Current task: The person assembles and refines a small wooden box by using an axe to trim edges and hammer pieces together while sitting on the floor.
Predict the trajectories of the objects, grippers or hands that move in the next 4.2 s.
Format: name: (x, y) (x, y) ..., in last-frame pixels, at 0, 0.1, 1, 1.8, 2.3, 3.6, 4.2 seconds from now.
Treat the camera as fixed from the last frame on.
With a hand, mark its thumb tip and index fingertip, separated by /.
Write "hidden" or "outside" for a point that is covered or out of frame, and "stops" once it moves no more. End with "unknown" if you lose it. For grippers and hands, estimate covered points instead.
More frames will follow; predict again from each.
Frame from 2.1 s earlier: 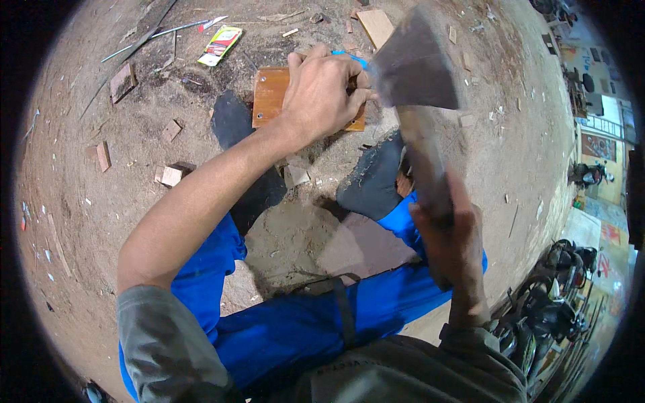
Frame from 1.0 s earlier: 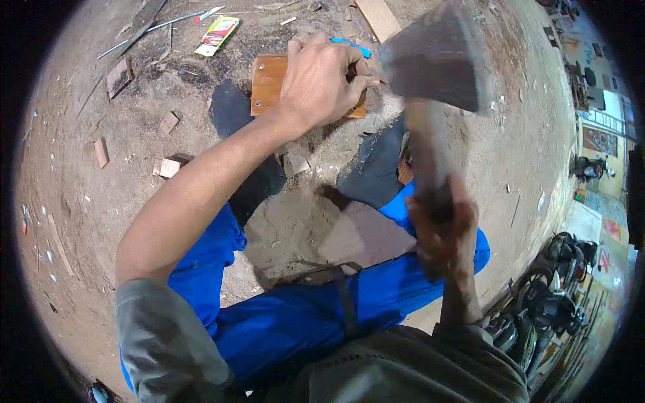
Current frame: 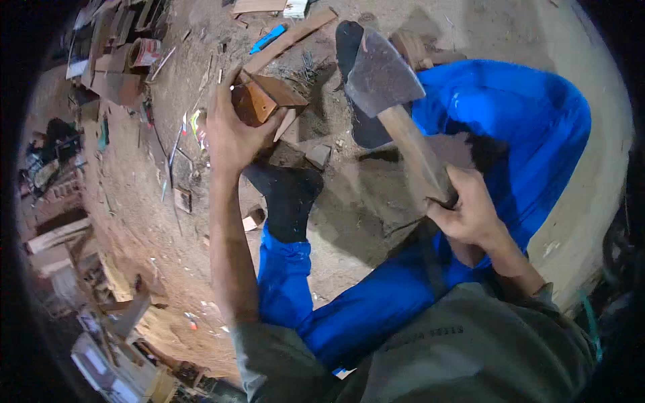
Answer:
axe with wooden handle: (405, 133) (409, 135) (411, 135) (409, 134) (413, 119) (418, 96) (418, 96)
small varnished wooden box: (266, 101) (273, 99) (283, 118) (289, 97) (306, 102) stops
metal nail: (235, 88) (241, 85) (206, 112) (231, 83) (265, 95) (283, 109) (286, 101)
left hand: (288, 116)/(241, 68) (283, 114)/(241, 69) (262, 145)/(206, 93) (293, 112)/(231, 69) (323, 119)/(267, 78) (338, 143)/(284, 75) (341, 134)/(286, 74)
right hand: (426, 204)/(425, 179) (432, 202)/(432, 181) (435, 180)/(427, 146) (433, 186)/(430, 154) (434, 164)/(442, 126) (322, 123)/(321, 93) (323, 116)/(318, 95)

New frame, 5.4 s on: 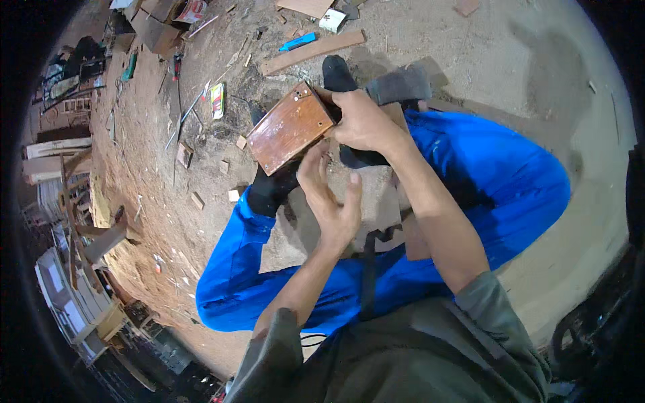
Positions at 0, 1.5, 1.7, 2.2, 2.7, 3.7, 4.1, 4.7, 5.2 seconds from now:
axe with wooden handle: (399, 123) (396, 124) (385, 130) (394, 120) (398, 123) (442, 160) (470, 153) (476, 144) (479, 142)
small varnished wooden box: (290, 128) (303, 120) (302, 116) (310, 111) (309, 111) (307, 116) (300, 110) (313, 113) (313, 113)
metal nail: hidden hidden hidden hidden hidden hidden hidden (299, 84) (261, 96)
left hand: (352, 172)/(311, 146) (322, 121)/(319, 121) (322, 119)/(317, 119) (343, 113)/(335, 117) (333, 114)/(331, 119) (323, 137)/(324, 150) (316, 97)/(301, 84) (296, 93)/(291, 92) (280, 87)/(272, 81)
right hand: (329, 128)/(319, 98) (393, 199)/(394, 168) (395, 185)/(401, 152) (406, 173)/(414, 167) (404, 185)/(410, 175) (430, 200)/(442, 181) (461, 165)/(458, 161) (472, 157)/(460, 155) (478, 157)/(465, 155)

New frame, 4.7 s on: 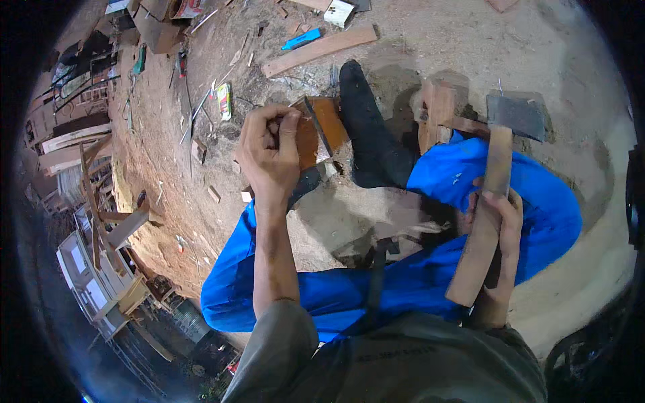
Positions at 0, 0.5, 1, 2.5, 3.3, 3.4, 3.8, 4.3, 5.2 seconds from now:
axe with wooden handle: (496, 176) (501, 172) (509, 170) (507, 178) (499, 176) (499, 177) (498, 178) (499, 175) (446, 182)
small varnished wooden box: (314, 131) (314, 131) (314, 131) (314, 131) (314, 131) (314, 131) (314, 131) (314, 131) (295, 145)
metal nail: (295, 103) (251, 123) (283, 133) (303, 123) (301, 120) (303, 119) (303, 115) (292, 112) (320, 103)
left hand: (292, 114)/(287, 114) (270, 113)/(263, 104) (288, 137)/(278, 116) (291, 135)/(278, 118) (293, 125)/(280, 109) (291, 124)/(268, 110) (296, 120)/(284, 115) (308, 114)/(296, 106) (324, 113)/(308, 107)
right hand: (489, 192)/(478, 181) (496, 191)/(484, 181) (506, 197)/(495, 186) (501, 199)/(489, 193) (494, 192)/(481, 184) (493, 192)/(480, 182) (492, 187)/(479, 179) (494, 185)/(479, 175) (427, 234)/(435, 211)

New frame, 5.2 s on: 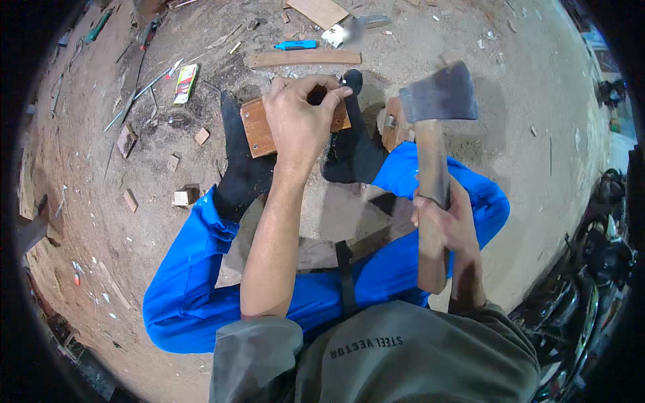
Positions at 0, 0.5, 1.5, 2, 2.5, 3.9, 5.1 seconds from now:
axe with wooden handle: (431, 156) (395, 143) (423, 130) (414, 140) (393, 145) (420, 140) (468, 104)
left hand: (345, 93)/(330, 86) (342, 94)/(329, 93) (346, 97)/(334, 92) (340, 96)/(331, 93) (347, 94)/(336, 93) (347, 103)/(317, 75) (330, 121)/(304, 73)
right hand: (419, 198)/(420, 183) (399, 203)/(401, 178) (404, 201)/(410, 183) (399, 204)/(406, 183) (398, 201)/(403, 190) (402, 201)/(407, 183) (438, 170)/(443, 156)

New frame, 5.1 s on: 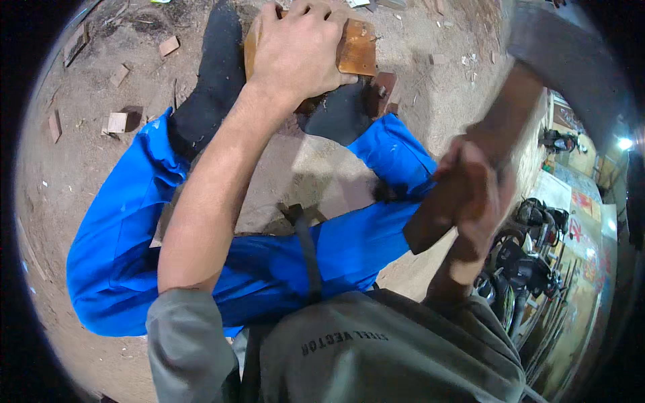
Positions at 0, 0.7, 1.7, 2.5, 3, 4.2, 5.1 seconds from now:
axe with wooden handle: (509, 111) (541, 152) (449, 104) (433, 103) (381, 117) (371, 96) (406, 100)
small varnished wooden box: (312, 48) (315, 48) (315, 52) (325, 48) (324, 44) (338, 51) (338, 58)
left hand: (345, 69)/(348, 13) (357, 71)/(346, 14) (348, 72)/(331, 21) (340, 60)/(340, 27) (305, 82)/outside (322, 77)/(325, 22) (323, 79)/(325, 23)
right hand: (473, 148)/(464, 139) (450, 153)/(451, 132) (410, 150)/(412, 143) (411, 145)/(420, 139) (374, 158)/(391, 139) (363, 149)/(388, 131) (391, 145)/(402, 130)

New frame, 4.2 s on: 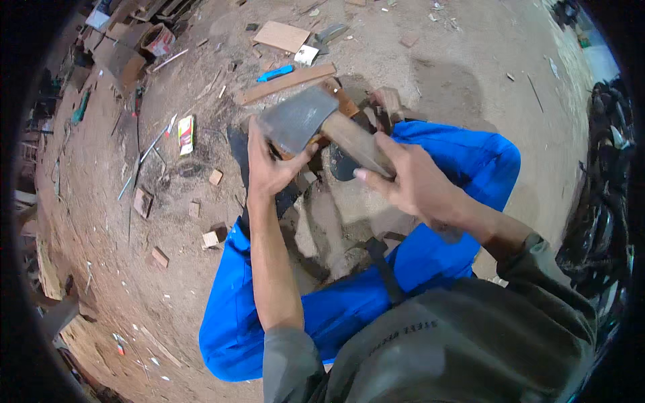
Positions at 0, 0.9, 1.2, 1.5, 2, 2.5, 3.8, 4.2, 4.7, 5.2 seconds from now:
axe with wooden handle: (348, 136) (373, 118) (367, 122) (359, 128) (347, 152) (359, 124) (369, 115) (376, 179) (435, 115) (389, 119)
small varnished wooden box: (307, 121) (312, 125) (301, 132) (294, 135) (299, 122) (302, 131) (302, 131) (308, 120) (307, 112) (306, 121)
left hand: (312, 146)/(283, 111) (313, 147)/(284, 111) (307, 155)/(277, 115) (305, 159)/(275, 116) (302, 167)/(272, 124) (311, 155)/(280, 116) (317, 155)/(273, 118) (327, 164)/(274, 102) (321, 131)/(288, 101) (316, 126)/(294, 105)
right hand: (367, 178)/(382, 149) (384, 161)/(393, 138) (382, 164)/(395, 145) (377, 174)/(386, 142) (374, 183)/(382, 153) (374, 169)/(381, 145) (383, 146)/(394, 130) (390, 228)/(374, 201) (441, 152)/(434, 143) (398, 159)/(396, 139)

